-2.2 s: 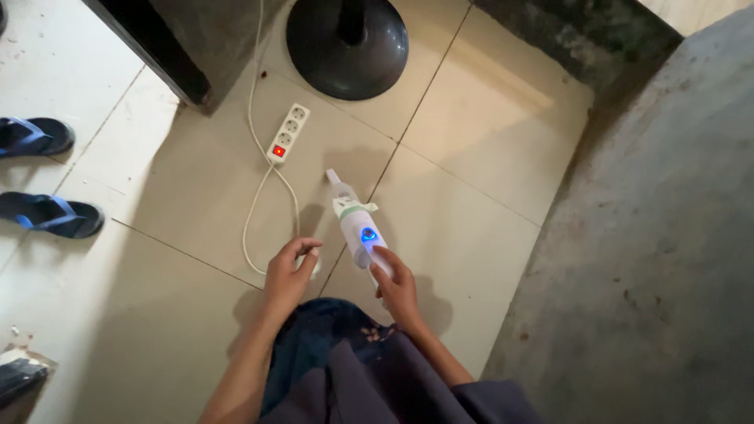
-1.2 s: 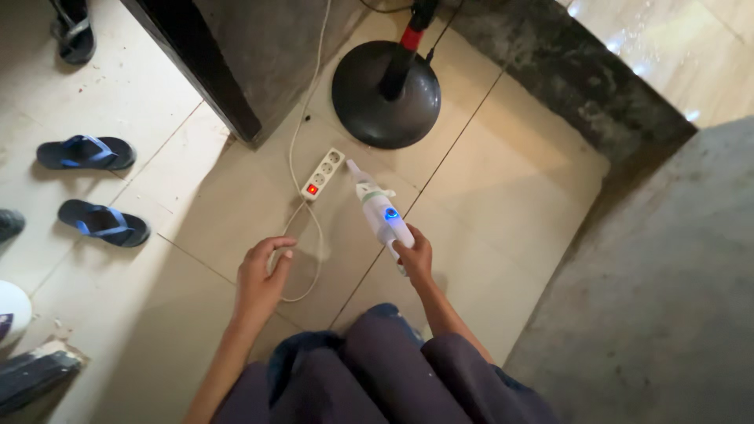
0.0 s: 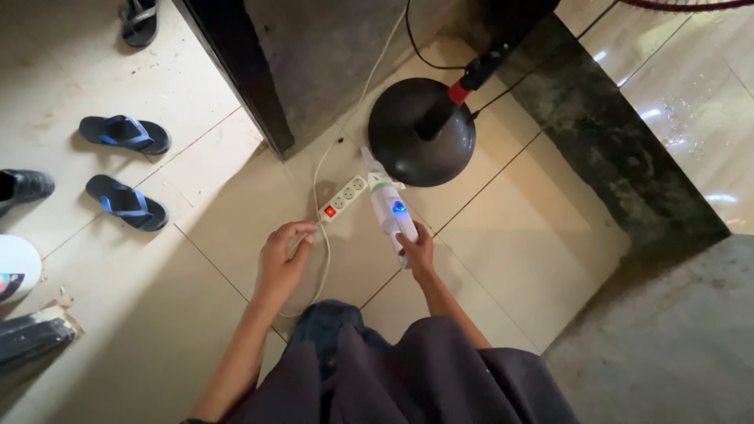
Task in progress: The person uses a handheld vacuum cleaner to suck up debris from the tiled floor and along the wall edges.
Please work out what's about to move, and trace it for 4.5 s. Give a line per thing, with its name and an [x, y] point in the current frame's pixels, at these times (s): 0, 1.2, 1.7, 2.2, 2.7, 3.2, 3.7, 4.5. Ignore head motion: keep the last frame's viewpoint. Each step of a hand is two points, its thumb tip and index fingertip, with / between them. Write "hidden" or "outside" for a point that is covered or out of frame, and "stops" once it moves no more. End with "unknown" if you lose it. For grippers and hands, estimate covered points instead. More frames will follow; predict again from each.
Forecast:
white handheld vacuum cleaner: [390, 205] [384, 184] [375, 175] [384, 185] [376, 175] [369, 160] [385, 180] [397, 185]
left hand: [308, 239]/[311, 229] [304, 198]/[306, 189] [302, 198]/[302, 189] [309, 193]/[309, 184] [308, 201]/[308, 191] [294, 201]/[295, 192] [309, 205]/[310, 198] [330, 211]/[332, 207]
right hand: [398, 235]/[406, 222] [402, 215]/[405, 199] [393, 203]/[397, 186] [405, 211]/[412, 193] [393, 199]/[401, 182] [384, 183]/[388, 168] [407, 204]/[414, 185] [450, 214]/[446, 188]

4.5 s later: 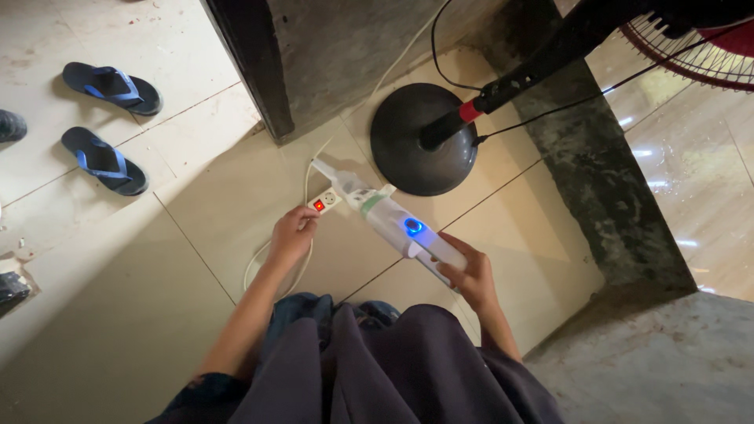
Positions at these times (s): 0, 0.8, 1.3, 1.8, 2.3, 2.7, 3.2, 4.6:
white handheld vacuum cleaner: [395, 220] [379, 197] [370, 183] [369, 194] [369, 197] [368, 191] [370, 199] [348, 196]
left hand: [314, 219]/[316, 214] [309, 230]/[312, 223] [308, 232]/[311, 226] [306, 229]/[308, 223] [307, 228]/[310, 222] [304, 228]/[307, 221] [298, 228]/[300, 221] [292, 229]/[294, 223]
right hand: [440, 266]/[441, 236] [393, 226]/[404, 208] [382, 211]/[392, 195] [386, 224]/[395, 205] [387, 227]/[395, 208] [384, 221]/[391, 202] [390, 229]/[394, 209] [366, 225]/[375, 206]

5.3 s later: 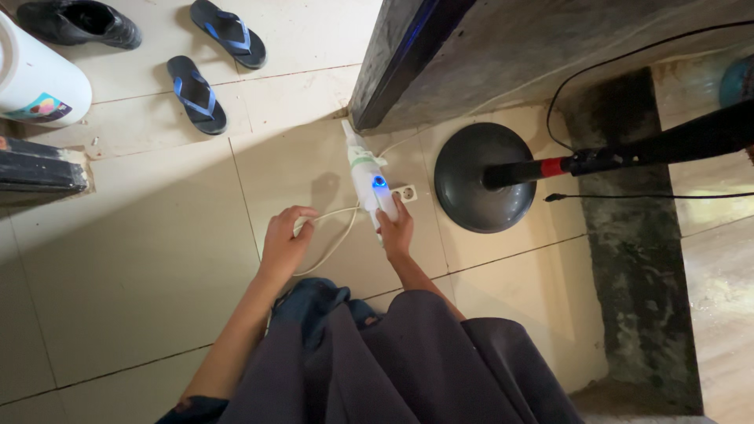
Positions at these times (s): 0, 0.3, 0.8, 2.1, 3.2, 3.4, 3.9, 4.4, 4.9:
white handheld vacuum cleaner: [370, 181] [369, 186] [369, 206] [352, 204] [434, 173] [452, 160] [490, 136] [483, 135] [481, 151]
left hand: [309, 223]/[313, 215] [312, 223]/[314, 216] [314, 222]/[315, 213] [306, 228]/[310, 219] [362, 228]/[368, 217] [384, 221]/[391, 211] [440, 197]/[448, 187] [450, 189]/[459, 179] [451, 192]/[461, 183]
right hand: [379, 211]/[391, 194] [378, 217]/[389, 202] [383, 239]/[392, 221] [368, 233]/[376, 215] [422, 194]/[431, 185] [437, 179]/[441, 173] [474, 143]/[483, 138] [465, 143]/[474, 140] [470, 171]/[473, 168]

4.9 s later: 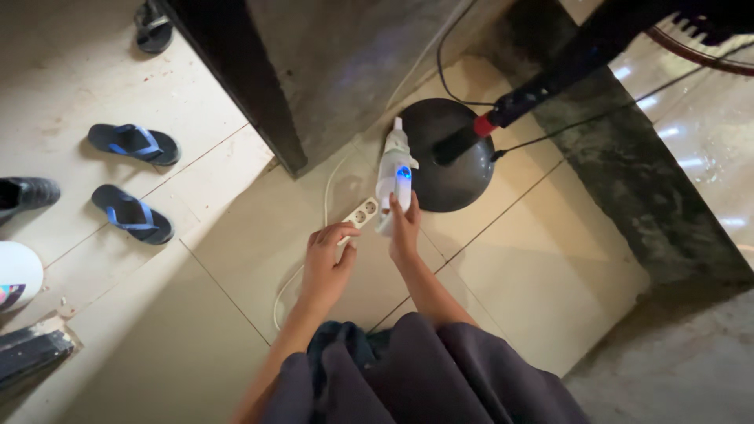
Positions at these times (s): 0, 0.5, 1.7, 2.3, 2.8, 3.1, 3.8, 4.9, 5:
white handheld vacuum cleaner: [396, 172] [449, 247] [567, 219] [581, 205] [591, 218] [598, 234] [623, 239] [625, 242] [627, 244]
left hand: [351, 246]/[356, 233] [378, 251]/[382, 242] [574, 247]/[580, 240] [600, 207]/[604, 201] [631, 183]/[635, 179] [652, 190]/[656, 186] [684, 216]/[687, 215] [708, 215]/[708, 215] [716, 216]/[716, 217]
right hand: [392, 197]/[399, 189] [451, 283]/[457, 268] [573, 249]/[571, 234] [582, 231]/[578, 220] [581, 239]/[583, 234] [589, 253]/[589, 249] [614, 255]/[615, 254] [613, 260]/[612, 261] [615, 259]/[614, 261]

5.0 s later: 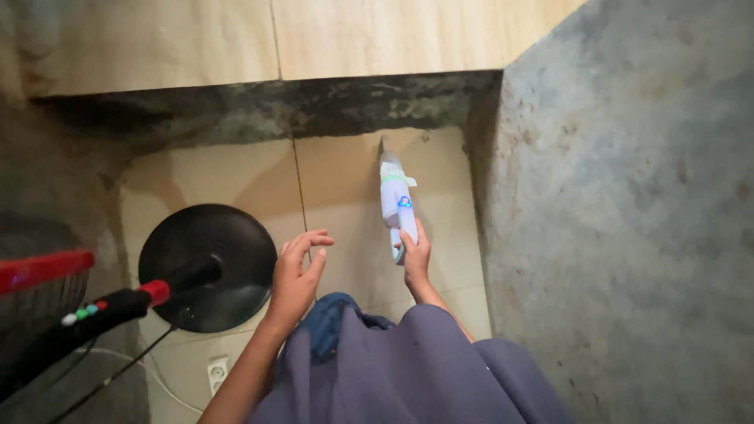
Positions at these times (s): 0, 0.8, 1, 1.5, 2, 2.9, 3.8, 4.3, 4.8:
white handheld vacuum cleaner: [397, 198] [437, 188] [443, 188] [446, 188] [452, 185] [423, 201] [375, 222] [353, 219] [327, 209]
left hand: [322, 251]/[329, 243] [334, 241]/[341, 233] [344, 239]/[351, 231] [356, 235]/[362, 226] [373, 229]/[380, 221] [365, 234]/[371, 225] [325, 266]/[329, 260] [294, 278]/[298, 270] [280, 281]/[283, 272]
right hand: [401, 232]/[412, 218] [434, 213]/[439, 206] [438, 211]/[441, 206] [446, 217]/[453, 206] [453, 214]/[460, 204] [438, 238]/[438, 221] [409, 256]/[403, 232] [395, 244]/[384, 220] [367, 227]/[356, 205]

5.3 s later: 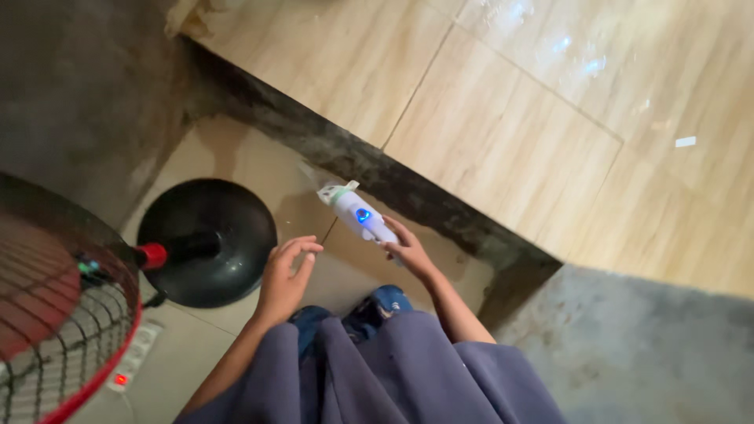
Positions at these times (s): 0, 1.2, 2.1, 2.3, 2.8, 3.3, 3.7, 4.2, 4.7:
white handheld vacuum cleaner: [357, 212] [360, 203] [339, 181] [333, 176] [328, 172] [332, 174] [317, 174] [312, 170] [338, 182]
left hand: [310, 256]/[317, 249] [302, 268]/[306, 260] [322, 252]/[322, 243] [321, 250]/[320, 241] [319, 248]/[319, 239] [323, 248]/[323, 240] [322, 265]/[322, 258] [323, 271]/[322, 263] [327, 276]/[326, 269]
right hand: [385, 245]/[385, 218] [395, 230]/[385, 219] [370, 197]/[360, 188] [364, 192]/[354, 183] [361, 189]/[350, 179] [366, 192]/[356, 183] [349, 188]/[339, 179] [339, 180]/[330, 168] [367, 187]/[357, 179]

